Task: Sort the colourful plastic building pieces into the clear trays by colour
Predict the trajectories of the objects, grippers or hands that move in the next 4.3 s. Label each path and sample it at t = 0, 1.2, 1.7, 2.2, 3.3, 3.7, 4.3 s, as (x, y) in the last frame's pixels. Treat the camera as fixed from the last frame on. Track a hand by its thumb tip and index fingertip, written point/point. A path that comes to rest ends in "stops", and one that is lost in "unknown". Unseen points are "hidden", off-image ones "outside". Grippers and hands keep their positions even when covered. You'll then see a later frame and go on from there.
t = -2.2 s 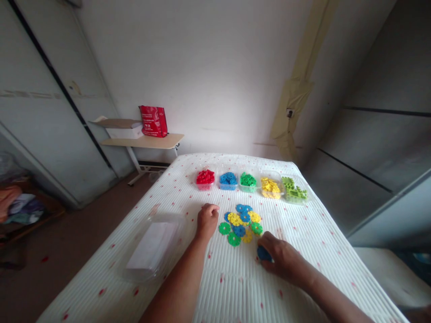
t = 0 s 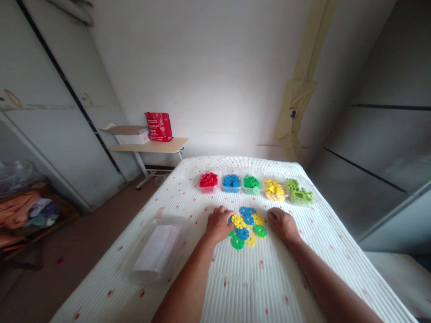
blue snowflake disc: (249, 220) (249, 220) (250, 219) (253, 220) (241, 194) (233, 188) hidden
left hand: (229, 225)/(235, 216) (248, 225)/(249, 216) (249, 224)/(251, 214) (252, 226)/(254, 216) (241, 199)/(242, 192) (233, 189)/(234, 183) (217, 212)/(222, 209)
right hand: (270, 215)/(268, 218) (271, 214)/(268, 217) (270, 214)/(267, 217) (270, 215)/(268, 218) (271, 215)/(268, 218) (271, 215)/(268, 217) (262, 236)/(259, 227)

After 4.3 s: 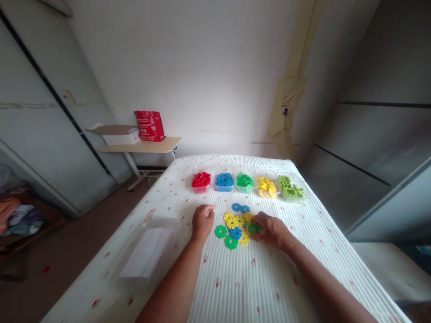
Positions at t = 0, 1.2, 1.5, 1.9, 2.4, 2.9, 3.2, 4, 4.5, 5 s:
green snowflake disc: (254, 229) (227, 245) (232, 249) (233, 252) (248, 193) hidden hidden hidden hidden hidden
green snowflake disc: (231, 242) (226, 248) (232, 251) (233, 254) (248, 195) hidden hidden hidden hidden hidden
yellow snowflake disc: hidden (253, 228) (253, 228) (253, 228) (253, 228) (253, 228) (252, 228) (261, 221) (259, 224) (258, 216)
right hand: (255, 235)/(252, 226) (233, 253)/(227, 245) (237, 258)/(232, 249) (238, 260)/(234, 253) (249, 200)/(243, 191) (249, 198)/(245, 196) (258, 233)/(251, 222) (262, 224)/(259, 222) (258, 230)/(257, 219) (261, 220)/(259, 212)

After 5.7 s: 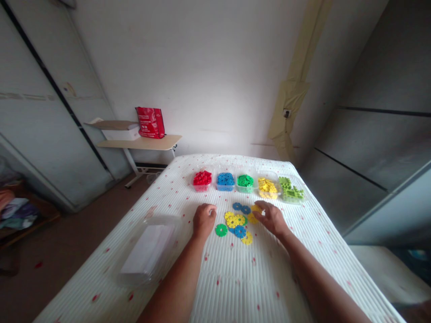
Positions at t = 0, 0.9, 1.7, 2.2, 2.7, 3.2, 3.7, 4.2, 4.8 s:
blue snowflake disc: (237, 206) (237, 206) (237, 206) (237, 206) (238, 206) (236, 202) (233, 188) (231, 173) hidden
blue snowflake disc: (246, 209) (246, 209) (246, 209) (246, 209) (246, 209) (246, 209) (249, 210) (231, 174) hidden
yellow snowflake disc: (256, 208) (253, 218) (269, 185) hidden hidden hidden hidden hidden hidden
yellow snowflake disc: (253, 218) (253, 221) (269, 187) hidden hidden hidden hidden hidden hidden
left hand: (211, 212)/(216, 210) (212, 212)/(216, 210) (211, 212)/(216, 210) (213, 212)/(217, 210) (235, 210)/(240, 201) (238, 207)/(236, 199) (247, 214)/(247, 209) (231, 178)/(230, 169) (212, 214)/(218, 209)
right hand: (256, 212)/(254, 206) (254, 222)/(251, 217) (269, 186)/(267, 185) (265, 211)/(265, 217) stops

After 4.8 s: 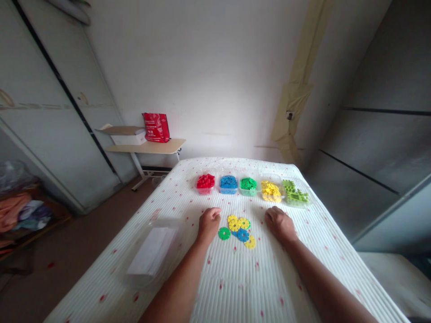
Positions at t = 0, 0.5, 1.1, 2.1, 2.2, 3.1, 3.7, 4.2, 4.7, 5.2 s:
green snowflake disc: (224, 233) (224, 233) (224, 233) (224, 233) (224, 233) (224, 233) (224, 233) (225, 236) (235, 224) (247, 226)
green snowflake disc: (248, 225) (248, 225) (248, 225) (248, 225) (248, 225) (248, 225) (248, 225) (247, 222) (255, 212) (253, 217)
yellow snowflake disc: (244, 223) (244, 223) (248, 215) (257, 241) (255, 243) hidden hidden hidden hidden hidden
left hand: (215, 217)/(221, 212) (216, 216)/(221, 213) (216, 216)/(222, 213) (216, 216)/(222, 214) (216, 216)/(222, 214) (217, 217)/(222, 214) (219, 220)/(223, 217) (221, 246)/(225, 232) (233, 230)/(235, 221) (226, 224)/(236, 215)
right hand: (270, 214)/(268, 219) (248, 228)/(235, 222) (249, 221)/(245, 210) (257, 247)/(251, 239) (255, 248)/(250, 240) (258, 206)/(255, 205) (249, 226)/(245, 217) (248, 227)/(244, 220) (256, 215)/(256, 210) (254, 222)/(252, 216)

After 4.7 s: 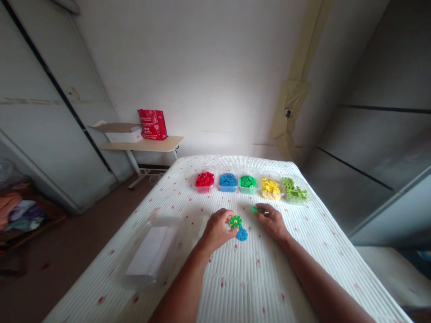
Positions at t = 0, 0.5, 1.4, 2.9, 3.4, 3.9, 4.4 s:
green snowflake disc: (236, 222) (247, 224) (250, 212) hidden hidden hidden hidden
yellow snowflake disc: (233, 220) (233, 220) (231, 218) (232, 219) (233, 219) (241, 211) hidden
left hand: (234, 228)/(235, 219) (227, 222)/(236, 213) (224, 222)/(232, 214) (228, 227)/(233, 214) (229, 225)/(234, 216) (239, 219)/(239, 211) (258, 188)/(258, 177)
right hand: (257, 213)/(256, 207) (254, 220)/(253, 213) (252, 216)/(247, 209) (263, 215)/(260, 219) (263, 215)/(260, 218) (279, 204)/(276, 205) (282, 203)/(279, 204)

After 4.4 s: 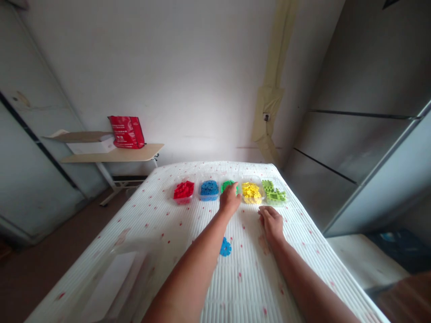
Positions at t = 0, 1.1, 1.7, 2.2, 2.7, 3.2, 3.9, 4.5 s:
blue snowflake disc: (226, 249) (229, 239) (222, 242) (217, 198) hidden hidden hidden hidden
blue snowflake disc: (224, 242) (224, 242) (221, 244) (218, 200) hidden hidden hidden hidden
left hand: (238, 194)/(238, 183) (194, 223)/(198, 219) (193, 223)/(197, 219) (193, 222)/(197, 219) (192, 223)/(198, 219) (194, 225)/(200, 221) stops
right hand: (261, 207)/(259, 209) (230, 245)/(227, 239) (222, 251)/(219, 241) (216, 204)/(214, 195) (221, 210)/(218, 210) (251, 226)/(250, 232) stops

